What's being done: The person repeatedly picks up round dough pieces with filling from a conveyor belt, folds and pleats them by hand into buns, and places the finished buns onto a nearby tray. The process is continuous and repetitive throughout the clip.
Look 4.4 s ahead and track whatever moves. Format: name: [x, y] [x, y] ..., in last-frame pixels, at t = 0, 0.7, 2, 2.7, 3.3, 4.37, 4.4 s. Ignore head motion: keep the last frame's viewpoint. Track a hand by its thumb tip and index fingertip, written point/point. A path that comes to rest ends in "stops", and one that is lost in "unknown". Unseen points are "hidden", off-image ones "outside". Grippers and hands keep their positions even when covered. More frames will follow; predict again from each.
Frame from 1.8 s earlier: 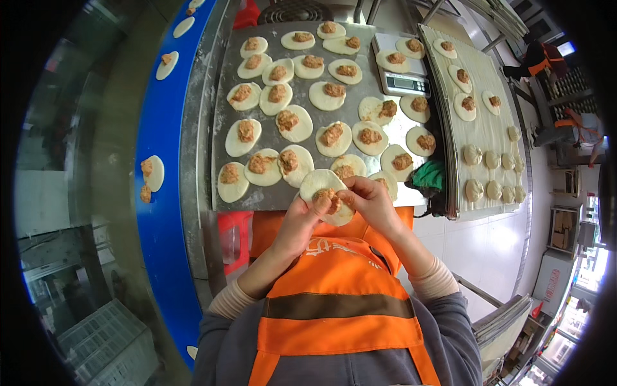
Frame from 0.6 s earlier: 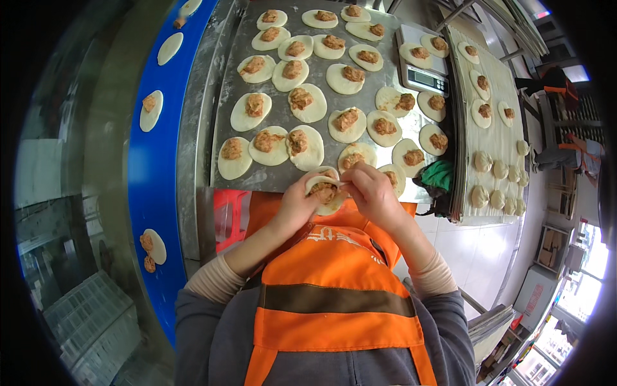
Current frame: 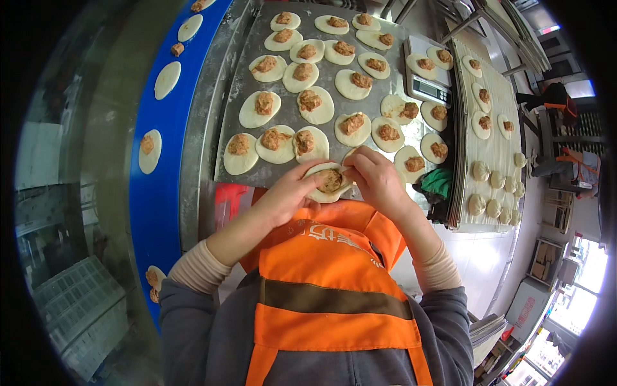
dough round with filling (bun): [328, 182] [325, 189] [329, 173] [354, 154] [368, 137] [335, 152] [335, 153]
left hand: [329, 179]/[334, 164] [328, 186]/[338, 171] [319, 152]/[337, 153] [341, 118]/[356, 130] [361, 105]/[371, 128] [324, 111]/[346, 135] [325, 110]/[348, 136]
right hand: [348, 174]/[348, 165] [337, 186]/[335, 174] [340, 174]/[335, 159] [371, 157]/[372, 146] [383, 144]/[391, 136] [350, 160]/[347, 150] [349, 163]/[345, 151]

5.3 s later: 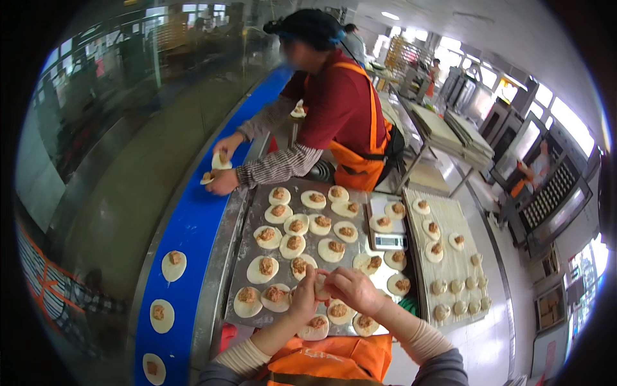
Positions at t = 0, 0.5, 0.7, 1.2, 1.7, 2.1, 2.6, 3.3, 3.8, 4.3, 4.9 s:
dough round with filling (bun): [322, 287] [349, 286] [393, 269] [470, 238] hidden hidden hidden [468, 240] stops
dough round with filling (bun): [174, 265] [174, 265] [174, 265] [174, 265] [174, 265] [174, 265] outside [200, 366] [236, 316] [342, 307] [337, 316]
left hand: [306, 266]/[328, 276] [319, 262]/[340, 261] [343, 266]/[356, 269] [291, 274]/[298, 279] [237, 275]/[243, 276] [100, 352]/[99, 353] outside [124, 374]/[128, 377] [209, 305]/[225, 305] [367, 303]/[362, 296] [358, 310]/[358, 307]
right hand: [329, 291]/[328, 282] [341, 300]/[343, 271] [384, 280]/[388, 257] [467, 242]/[473, 233] [475, 236]/[476, 228] [448, 232]/[443, 225] [371, 225]/[363, 216] [350, 251]/[345, 246] [316, 310]/[306, 297] [369, 303]/[364, 302] [372, 309]/[371, 303]

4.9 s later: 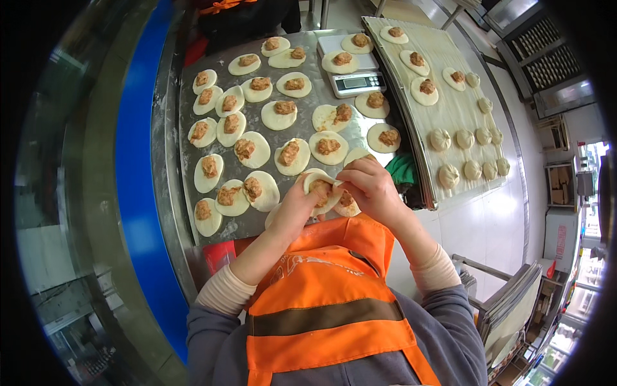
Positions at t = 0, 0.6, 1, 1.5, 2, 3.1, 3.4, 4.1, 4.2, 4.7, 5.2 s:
dough round with filling (bun): [321, 191] [320, 201] [320, 193] [321, 196] [310, 196] [312, 187] [311, 182] [306, 188] [306, 191] [304, 198] [306, 212]
left hand: [329, 188]/[330, 183] [326, 205]/[329, 194] [321, 191]/[325, 178] [322, 193]/[331, 176] [309, 195]/[314, 180] [291, 165]/[314, 168] [295, 155]/[316, 163] [293, 154]/[317, 179] [297, 154]/[321, 180] [296, 180]/[308, 171] [310, 166]/[325, 203]
right hand: [346, 186]/[341, 178] [329, 198]/[324, 188] [332, 185]/[328, 175] [327, 189]/[323, 180] [324, 188]/[322, 183] [321, 186]/[314, 176] [325, 184]/[317, 171] [323, 189]/[319, 183] [325, 192]/[320, 187] [317, 187]/[315, 183] [318, 208]/[310, 199]

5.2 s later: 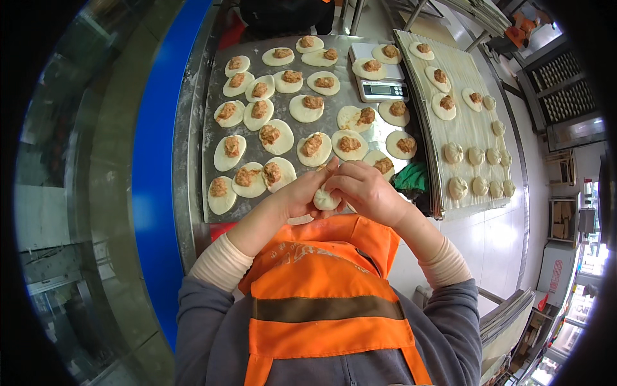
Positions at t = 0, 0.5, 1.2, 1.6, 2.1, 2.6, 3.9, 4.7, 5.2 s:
dough round with filling (bun): [326, 198] [340, 177] [393, 164] [489, 129] stops
dough round with filling (bun): [472, 98] [472, 98] [472, 98] [472, 98] [472, 98] [472, 98] [477, 107] [363, 189] [352, 203]
left hand: [333, 157]/[342, 195] [323, 155]/[343, 163] [370, 132]/[387, 139] [343, 142]/[356, 153] [338, 157]/[346, 164] [334, 204]/[340, 202] [353, 187]/[357, 186] [371, 195]/[364, 180] [357, 206]/[352, 191]
right hand: [336, 197]/[331, 186] [346, 186]/[347, 175] [387, 186]/[390, 150] [482, 133]/[489, 123] [433, 139]/[430, 128] [393, 131]/[389, 124] [475, 104]/[478, 101] [372, 180]/[371, 187] [363, 191]/[361, 193]

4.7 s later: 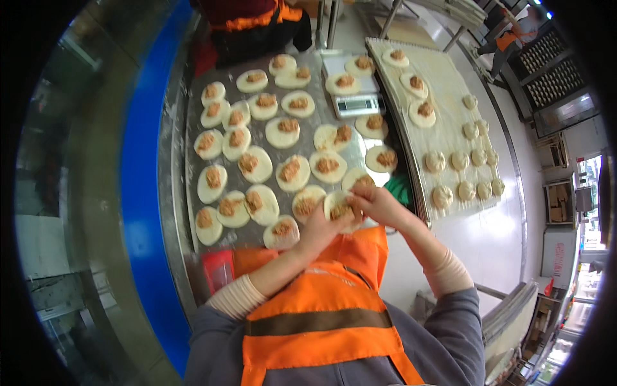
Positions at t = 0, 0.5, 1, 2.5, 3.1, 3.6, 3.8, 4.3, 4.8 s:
dough round with filling (bun): [341, 209] [333, 223] [338, 222] [331, 213] [331, 211] [329, 213] [325, 205] [319, 198] [302, 187]
left hand: [351, 214]/[343, 199] [339, 226]/[333, 211] [340, 222]/[339, 207] [330, 215]/[334, 206] [332, 207]/[339, 195] [328, 209]/[337, 198] [321, 206]/[330, 190] [304, 174]/[324, 184] [291, 157]/[314, 167]
right hand: [350, 199]/[350, 205] [343, 210]/[342, 212] [347, 212]/[346, 200] [338, 215]/[339, 204] [340, 212]/[337, 201] [339, 216]/[337, 205] [339, 209]/[336, 197] [333, 192]/[326, 182] [316, 178]/[315, 172]

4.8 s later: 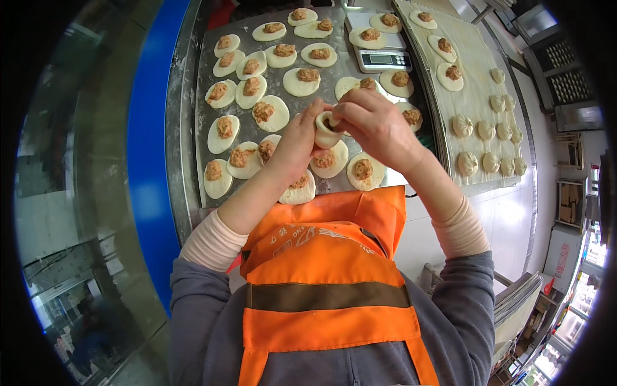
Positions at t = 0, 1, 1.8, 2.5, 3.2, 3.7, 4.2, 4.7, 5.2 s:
dough round with filling (bun): [328, 129] [332, 155] [328, 175] [336, 156] [475, 90] [478, 100] stops
dough round with filling: [297, 186] [297, 186] [297, 186] [297, 186] [297, 186] [295, 186] [299, 184] [295, 193] [303, 201]
left hand: [315, 99]/[339, 113] [322, 121]/[346, 146] [322, 130]/[345, 162] [316, 129]/[343, 144] [312, 133]/[322, 131] [283, 194]/[273, 182] [291, 194]/[280, 185] [284, 193]/[288, 180] [292, 193]/[302, 186]
right hand: [343, 123]/[342, 115] [348, 156]/[349, 149] [339, 177]/[336, 164] [346, 174]/[345, 166] [461, 96]/[469, 79] [414, 116]/[410, 100] [320, 191]/[321, 179] [311, 197]/[312, 179] [322, 203]/[318, 183]

